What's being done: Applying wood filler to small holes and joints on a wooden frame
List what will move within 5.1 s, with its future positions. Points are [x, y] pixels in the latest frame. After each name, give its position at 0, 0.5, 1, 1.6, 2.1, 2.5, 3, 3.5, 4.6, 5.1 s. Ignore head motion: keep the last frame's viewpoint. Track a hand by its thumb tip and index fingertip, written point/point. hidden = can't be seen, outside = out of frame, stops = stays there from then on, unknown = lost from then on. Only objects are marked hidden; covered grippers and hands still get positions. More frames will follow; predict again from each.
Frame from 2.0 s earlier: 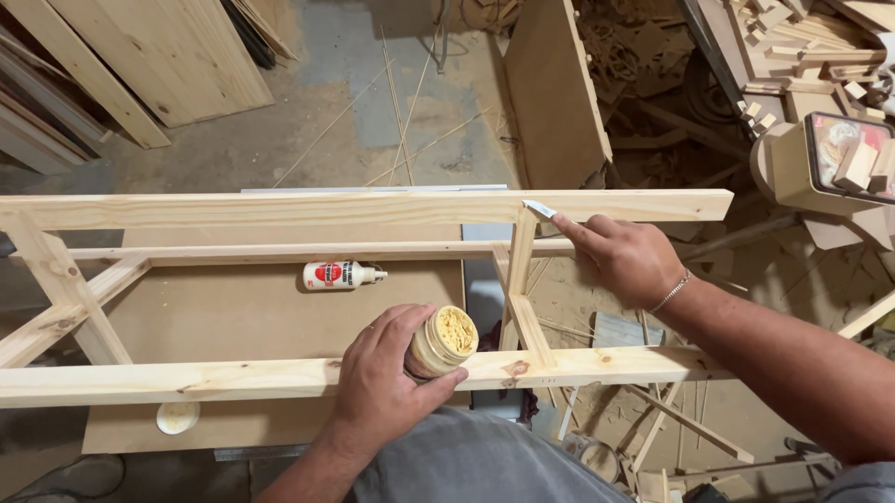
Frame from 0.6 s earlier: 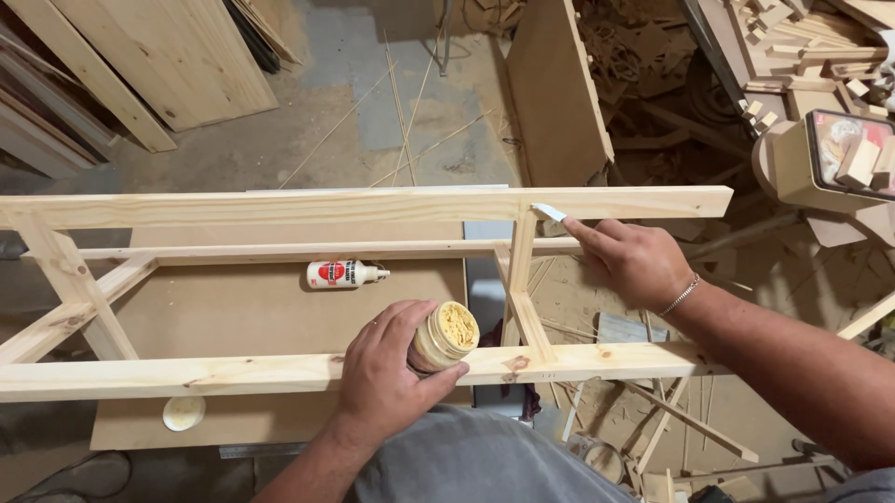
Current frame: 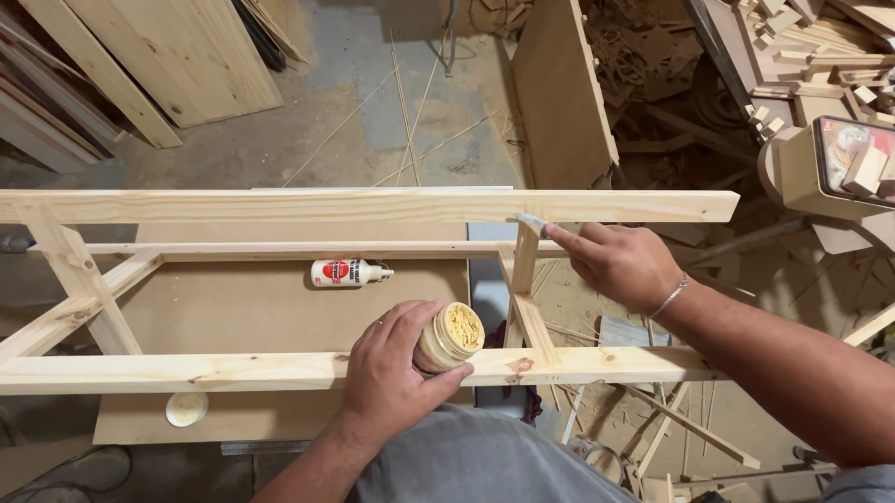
small jar of yellow wood filler: [449, 338] [450, 339] [448, 338] [446, 341] [429, 353] [416, 350] [372, 439] [270, 483] [191, 446] [120, 422]
knife with green handle: [550, 229] [563, 235] [555, 238] [705, 235] outside [797, 367] [454, 412] [351, 461] [309, 433] [403, 378]
left hand: [466, 368]/[438, 306] [466, 369]/[437, 307] [465, 368]/[438, 306] [464, 371]/[432, 308] [452, 388]/[414, 318] [440, 387]/[405, 316] [398, 458]/[350, 411] [305, 494]/[243, 458] [210, 466]/[195, 429] [152, 424]/[99, 412]
right hand: [575, 255]/[548, 230] [583, 263]/[563, 235] [578, 259]/[555, 238] [709, 253]/[701, 213] outside [791, 380]/[811, 358] [493, 437]/[454, 412] [384, 474]/[344, 462] [294, 445]/[297, 420] [390, 387]/[383, 358]

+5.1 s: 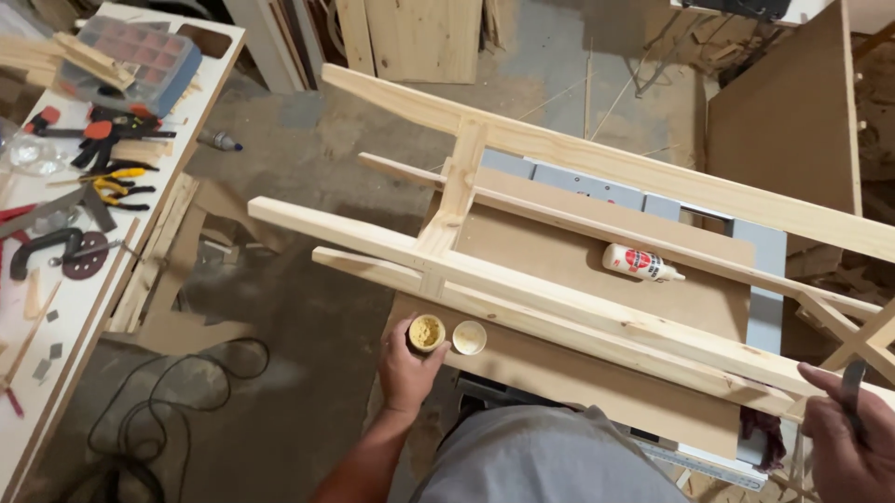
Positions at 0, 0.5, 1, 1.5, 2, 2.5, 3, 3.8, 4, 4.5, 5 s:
knife with green handle: [852, 395] outside [847, 376] [791, 411] [827, 387] [894, 222] outside outside outside [846, 131] [856, 145]
long pine frame with cross braces: [636, 272] [636, 272] [636, 272] [636, 272] [644, 278] [648, 218] [651, 203] [655, 193] [655, 195] [642, 192] [649, 189]
left hand: [446, 344]/[411, 318] [416, 338]/[373, 298] [409, 294]/[371, 267] [392, 270]/[392, 249] [377, 233]/[381, 218] [410, 112]/[411, 83] [467, 76]/[424, 43] [465, 94]/[437, 19] [466, 83]/[437, 17] [460, 63]/[433, 26] [455, 52]/[429, 18]
right hand: [820, 398]/[810, 368] outside [840, 377]/[831, 364] [787, 404]/[810, 376] [826, 376]/[829, 357] [868, 233]/[879, 217] [876, 181]/[879, 178] [881, 152]/[886, 146] [877, 152]/[878, 160] [832, 163]/[868, 115] [855, 152]/[877, 120]

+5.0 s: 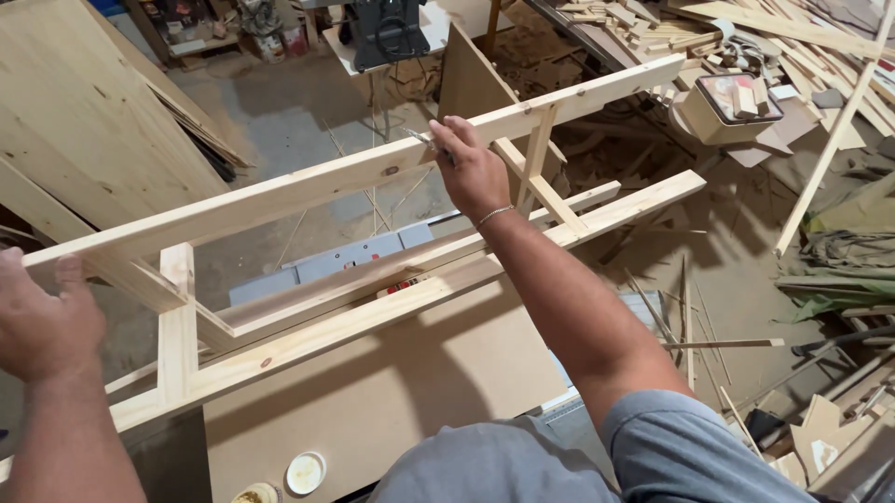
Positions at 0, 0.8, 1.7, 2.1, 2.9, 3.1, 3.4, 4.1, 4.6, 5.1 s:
knife with green handle: [435, 147] [466, 186] [505, 234] [471, 177] [501, 178] [486, 212] [482, 248] [489, 290] [496, 315] [523, 355]
long pine frame with cross braces: [371, 238] [371, 261] [379, 285] [393, 291] [357, 225] [361, 240] [364, 269] [375, 294] [384, 302] [377, 297]
left hand: [71, 256]/[10, 247] [217, 306]/[177, 279] [277, 362]/[262, 354] [275, 381]/[266, 371] [283, 385]/[263, 361] [297, 381]/[275, 358] [296, 391]/[286, 376] [324, 414]/[297, 391] [326, 399]/[308, 414] [297, 423]/[268, 418]
right hand: [438, 151]/[431, 127] [465, 190]/[463, 170] [493, 235]/[496, 217] [477, 201]/[480, 173] [488, 160]/[511, 160] [487, 187]/[493, 191] [492, 233]/[488, 225] [498, 268]/[499, 265] [507, 297]/[503, 292] [512, 339]/[516, 331]

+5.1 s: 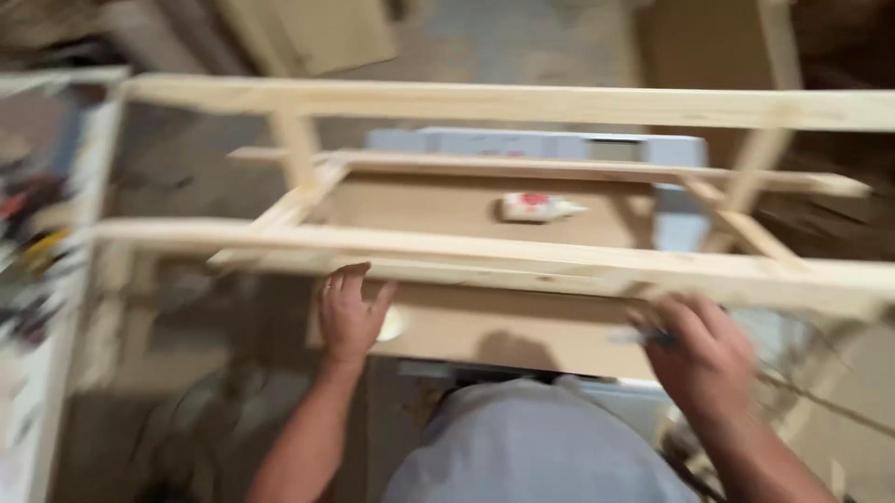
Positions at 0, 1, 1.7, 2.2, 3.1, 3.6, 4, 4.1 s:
small jar of yellow wood filler: hidden [370, 323] [462, 324] [549, 311] [665, 334] [625, 336] stops
knife with green handle: [646, 337] [503, 350] [509, 342] [604, 329] outside [863, 266] [843, 256] [840, 259]
left hand: [392, 284]/[370, 268] [386, 332]/[347, 303] [471, 341]/[450, 294] [550, 331]/[535, 282] [660, 362]/[651, 301] [629, 361]/[604, 316] stops
right hand: [641, 314]/[651, 308] [513, 362]/[508, 347] [519, 348]/[524, 343] [620, 335]/[621, 331] outside/[891, 285] outside/[865, 259] [888, 270]/[849, 250] [884, 270]/[843, 254]

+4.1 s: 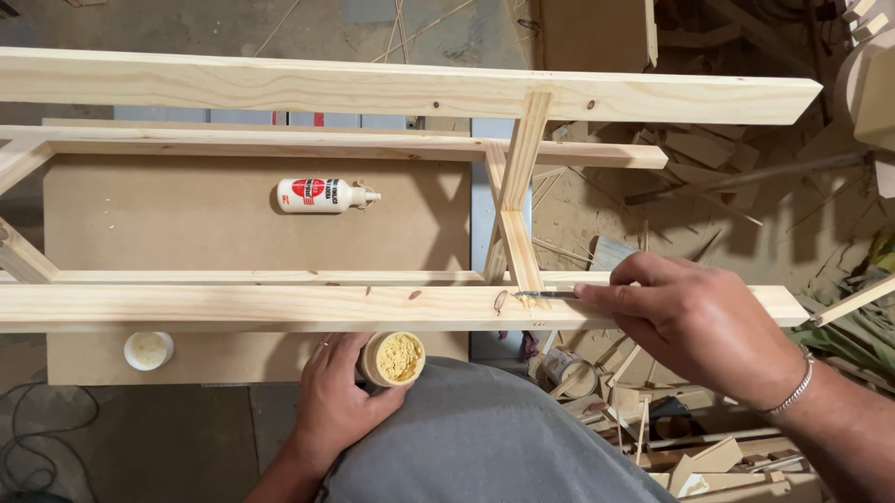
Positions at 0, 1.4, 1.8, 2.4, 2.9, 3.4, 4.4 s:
small jar of yellow wood filler: [393, 359] [375, 355] [373, 351] [356, 350] [369, 343] stops
knife with green handle: [571, 295] [567, 295] [568, 305] [592, 289] [601, 297] [592, 316] [587, 339]
left hand: [404, 382]/[374, 338] [392, 375]/[356, 340] [387, 369]/[348, 347] [386, 361]/[332, 326] [414, 354]/[354, 308] [419, 338]/[372, 297] [421, 340]/[371, 291]
right hand: [607, 309]/[572, 291] [598, 316]/[574, 297] [605, 316]/[573, 304] [631, 312]/[599, 285] [649, 312]/[611, 295] [642, 336]/[595, 312] [640, 356]/[588, 331]

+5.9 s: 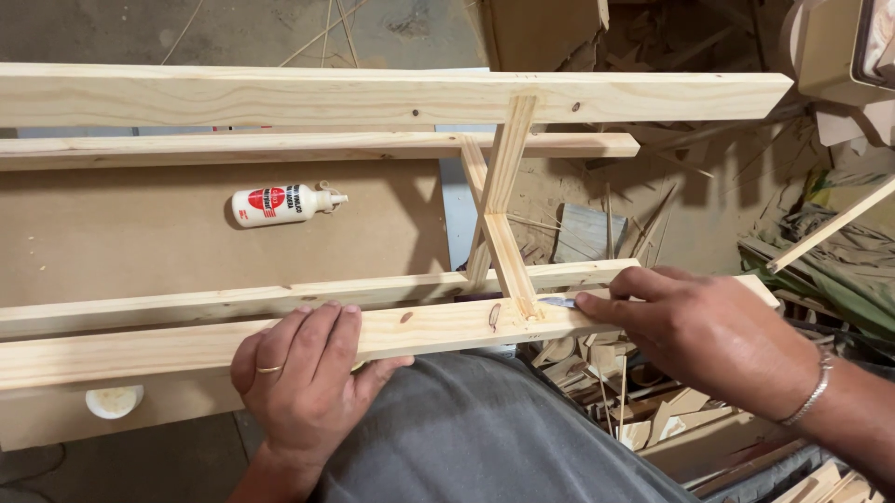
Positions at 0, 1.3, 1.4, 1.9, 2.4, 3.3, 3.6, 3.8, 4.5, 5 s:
knife with green handle: [573, 303] [554, 321] [560, 330] [536, 302] [541, 297] [567, 284] [586, 279] [578, 284] [550, 277] [531, 282]
right hand: [623, 322]/[577, 300] [607, 334]/[553, 316] [616, 347]/[558, 324] [584, 314]/[541, 294] [584, 316]/[546, 294] [600, 308]/[565, 287] [629, 281]/[590, 278] [628, 281]/[580, 280] [604, 278]/[549, 271] [583, 279]/[535, 278]

